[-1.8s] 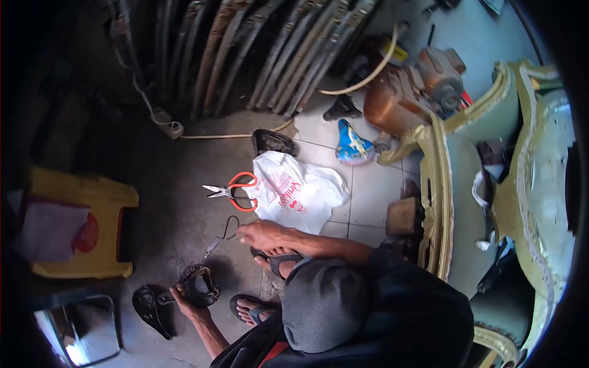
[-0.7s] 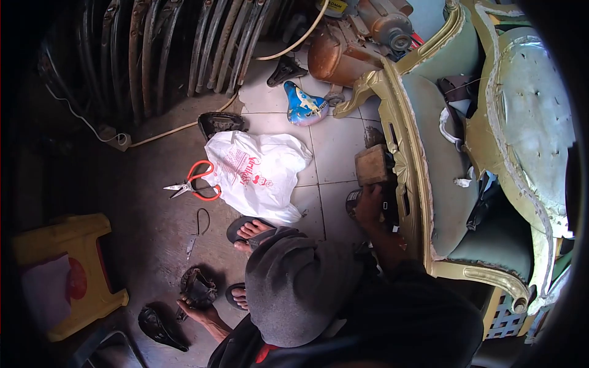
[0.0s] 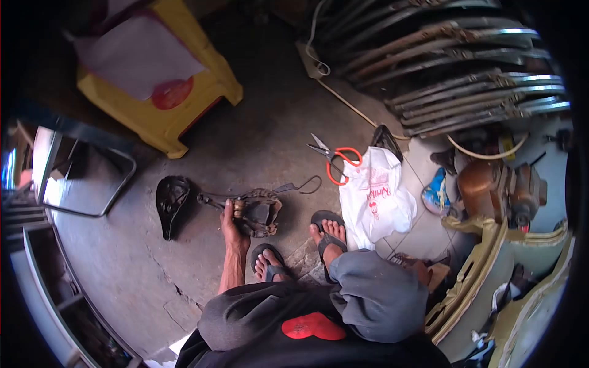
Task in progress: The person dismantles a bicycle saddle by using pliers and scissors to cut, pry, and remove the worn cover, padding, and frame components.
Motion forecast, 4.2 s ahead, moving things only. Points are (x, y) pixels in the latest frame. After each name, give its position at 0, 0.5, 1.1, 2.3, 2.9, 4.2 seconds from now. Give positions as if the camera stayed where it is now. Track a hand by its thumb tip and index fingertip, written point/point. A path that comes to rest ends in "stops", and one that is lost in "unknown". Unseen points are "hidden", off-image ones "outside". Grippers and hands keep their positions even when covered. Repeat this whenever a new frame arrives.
worn bicycle saddle with springs: (250, 212) (253, 191) (256, 192) (243, 210) (245, 197) (236, 206)
orange-handled pliers: hidden hidden (433, 219) (298, 211) (304, 229) (306, 197)
left hand: (228, 201)/(237, 201) (229, 184)/(234, 181) (229, 178)/(235, 180) (229, 202)/(221, 200) (213, 192)/(236, 177) (209, 194)/(212, 186)
right hand: (392, 280)/(394, 274) (324, 267)/(322, 258) (441, 239)/(437, 220) (312, 230)/(292, 219) (328, 244)/(316, 241) (312, 211)/(314, 212)

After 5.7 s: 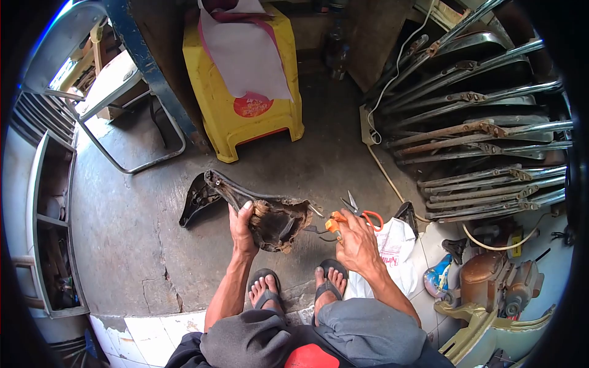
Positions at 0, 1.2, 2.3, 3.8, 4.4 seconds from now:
worn bicycle saddle with springs: (267, 216) (259, 216) (253, 213) stops
orange-handled scissors: (361, 213) (361, 213) (364, 205) (292, 240) (295, 242)
orange-handled pliers: (332, 222) (325, 238) (335, 250) stops
left hand: (248, 206)/(246, 190) (250, 202)/(250, 204) (274, 224)/(271, 217) (274, 216)/(271, 214) (273, 214)/(270, 214)
right hand: (340, 243)/(339, 224) (333, 254)/(328, 244) (364, 219)/(376, 195) (286, 232)/(291, 251) (286, 234)/(293, 250)

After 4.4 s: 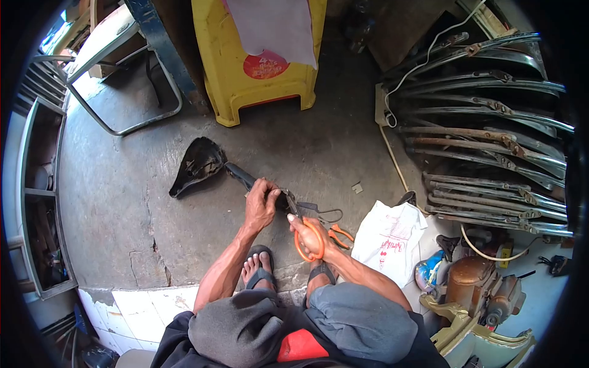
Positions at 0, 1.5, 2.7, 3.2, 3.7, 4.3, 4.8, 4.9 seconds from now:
worn bicycle saddle with springs: (256, 185) (257, 206) (273, 215) (275, 218) stops
orange-handled scissors: (302, 228) (285, 248) (303, 257) (299, 246) (304, 256) stops
left hand: (276, 191)/(274, 191) (262, 222)/(258, 223) (273, 226)/(272, 226) (283, 237)/(282, 238) (277, 228)/(276, 230) stops
right hand: (291, 216)/(295, 233) (276, 230)/(276, 250) (292, 245)/(290, 263) (291, 230)/(289, 250) (299, 242)/(295, 264) (299, 243)/(293, 265) (300, 242)/(293, 261) (301, 241)/(297, 260)

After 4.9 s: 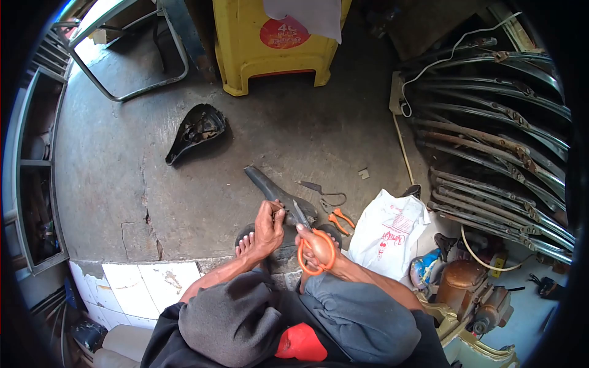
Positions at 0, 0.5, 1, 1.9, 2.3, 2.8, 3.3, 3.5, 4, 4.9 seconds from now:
worn bicycle saddle with springs: (281, 197) (283, 204) (300, 210) (368, 162) (299, 193) (302, 186) (312, 186) (308, 196) (303, 185) (258, 178)
orange-handled scissors: (310, 239) (358, 213) (373, 216) stops
torn piece of saddle cover: hidden hidden hidden hidden hidden hidden (337, 173) (347, 189) (358, 181) (376, 168)
left hand: (282, 210)/(279, 212) (288, 211)/(276, 215) (302, 194)/(292, 208) (306, 190)/(302, 191) (290, 173)/(298, 177) (311, 181)/(305, 173) (321, 188)/(311, 168) (304, 185)/(296, 169) (302, 166)/(299, 158) (213, 155)/(222, 144)
right hand: (303, 224)/(297, 242) (348, 225)/(364, 200) (317, 204)/(319, 196) (383, 171)/(383, 165) (323, 210)/(326, 194) (340, 183)/(342, 181) (357, 165)/(357, 170) (383, 154)/(377, 159) (332, 150)/(337, 166) (407, 133)/(404, 141)

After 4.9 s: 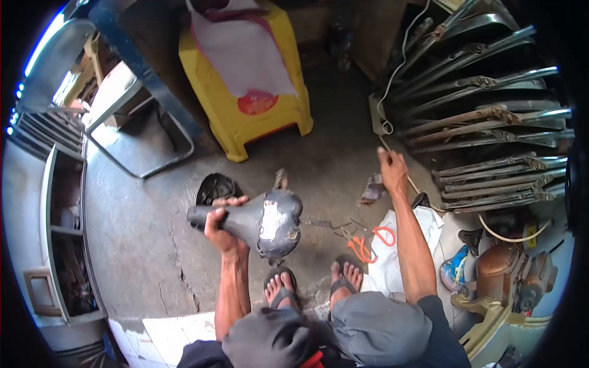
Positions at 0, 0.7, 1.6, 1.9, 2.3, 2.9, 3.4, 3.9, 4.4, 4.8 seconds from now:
worn bicycle saddle with springs: (258, 223) (312, 208) (294, 260) (314, 235) (308, 214) (311, 214) stops
orange-handled scissors: (373, 235) (373, 235) (373, 235) (373, 235) (373, 235) (365, 230) (340, 247) (331, 246) (336, 247) (332, 251)
torn piece of saddle cover: (373, 190) (344, 187) stops
small dark saddle scrap: hidden hidden (220, 192) (252, 173) stops
left hand: (220, 211)/(225, 202) (278, 216)/(269, 211) (211, 194)/(210, 193) (299, 219)/(295, 196) (312, 229)/(302, 216) (306, 229)/(307, 222) (308, 227)/(307, 221) (308, 227)/(308, 222) (308, 226)/(308, 218) (311, 222)/(310, 216)
right hand: (382, 150)/(386, 157) (313, 229)/(313, 207) (304, 272)/(297, 256) (322, 232)/(319, 221) (325, 232)/(325, 226) (368, 245)/(375, 228) (336, 247)/(335, 260) (334, 240)/(325, 260) stops

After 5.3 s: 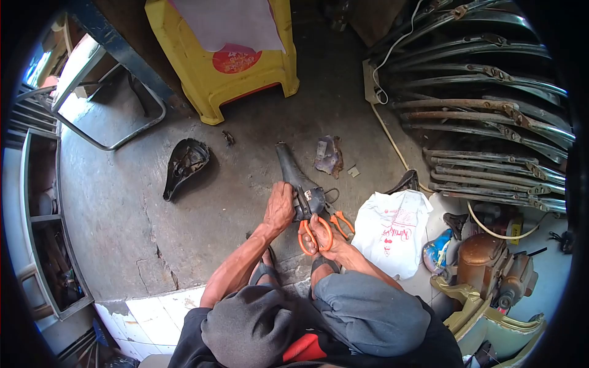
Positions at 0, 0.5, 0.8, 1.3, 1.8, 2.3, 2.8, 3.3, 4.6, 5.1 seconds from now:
worn bicycle saddle with springs: (299, 184) (287, 187) (265, 179) (259, 186) (265, 188) (279, 191) (285, 200) (289, 208) (289, 194) (304, 239)
orange-handled scissors: (310, 225) (330, 229) (334, 212) (323, 214) (326, 219) (345, 212) stops
left hand: (294, 194)/(291, 191) (275, 188)/(273, 185) (256, 184)/(252, 178) (258, 204)/(244, 180) (261, 203)/(255, 188) (267, 188)/(264, 190) (283, 208)/(278, 208) (285, 210)/(277, 209) (278, 176)/(283, 177) (323, 231)/(313, 225)
right hand: (316, 229)/(305, 239) (328, 232)/(321, 232) (329, 213)/(326, 211) (319, 216)/(320, 222) (319, 220)/(328, 219) (273, 204)/(284, 171) (294, 212)/(296, 194) (290, 215)/(293, 194) (319, 176)/(314, 181) (362, 167)/(361, 170)

